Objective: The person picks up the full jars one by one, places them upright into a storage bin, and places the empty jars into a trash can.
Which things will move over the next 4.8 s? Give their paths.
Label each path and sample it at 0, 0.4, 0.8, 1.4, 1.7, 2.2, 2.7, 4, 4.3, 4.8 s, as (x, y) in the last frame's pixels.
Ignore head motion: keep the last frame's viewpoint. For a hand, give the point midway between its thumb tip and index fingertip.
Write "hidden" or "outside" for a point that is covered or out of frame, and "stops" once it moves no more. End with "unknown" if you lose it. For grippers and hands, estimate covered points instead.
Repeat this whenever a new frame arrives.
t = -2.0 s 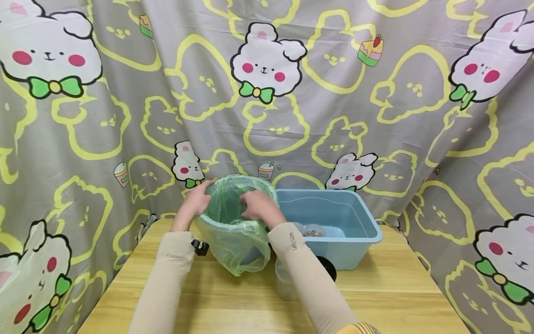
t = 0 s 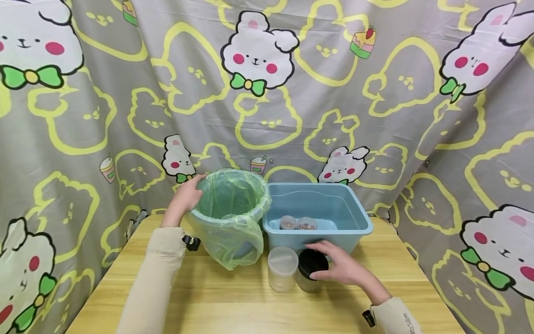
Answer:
clear jar with black lid: (311, 270) (312, 272) (311, 273) (312, 273) (313, 272) (316, 269) (318, 264) (302, 232) (292, 213) (257, 192)
right hand: (308, 263) (311, 267) (310, 269) (310, 269) (312, 267) (315, 262) (318, 256) (309, 219) (302, 202) (268, 182)

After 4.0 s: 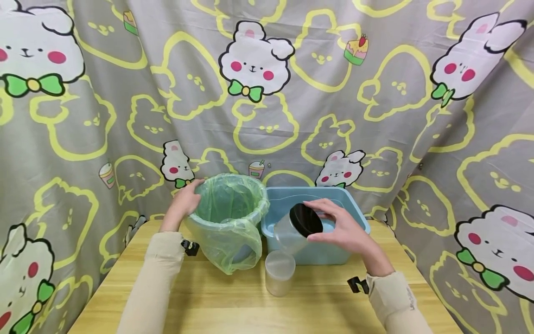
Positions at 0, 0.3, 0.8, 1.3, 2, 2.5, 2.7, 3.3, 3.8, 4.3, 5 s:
clear jar with black lid: (298, 228) (289, 210) (255, 191) (233, 195) (225, 199) (225, 207) (225, 209) (226, 214) (227, 212) (227, 213) (231, 216)
right hand: (307, 221) (299, 204) (266, 185) (240, 188) (226, 194) (224, 202) (224, 204) (224, 209) stops

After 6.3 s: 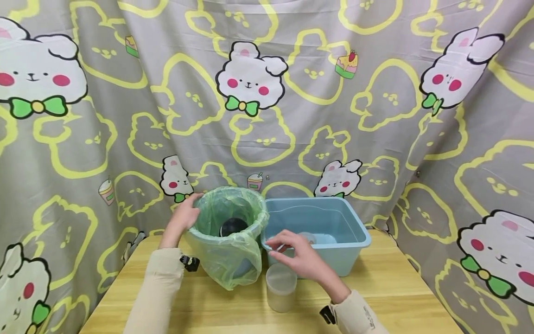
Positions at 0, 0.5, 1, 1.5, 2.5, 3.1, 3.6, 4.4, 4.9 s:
clear jar with translucent white lid: (281, 288) (281, 288) (280, 290) (279, 291) (278, 293) (278, 295) (275, 293) (271, 287) (266, 270)
right hand: (267, 252) (274, 273) (278, 280) (278, 288) (276, 289) (275, 290) (274, 285) (272, 278) (268, 264)

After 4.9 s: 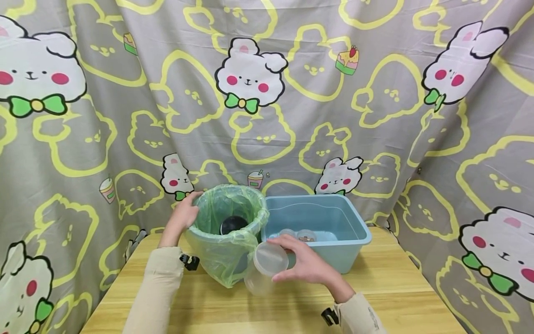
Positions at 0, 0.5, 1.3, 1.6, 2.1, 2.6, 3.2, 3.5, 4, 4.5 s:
clear jar with translucent white lid: (266, 268) (256, 252) (242, 243) (238, 229) (233, 210) (232, 203) (227, 200) (225, 199) (230, 200) (225, 204)
right hand: (269, 262) (261, 244) (251, 232) (250, 219) (242, 203) (239, 199) (230, 199) stops

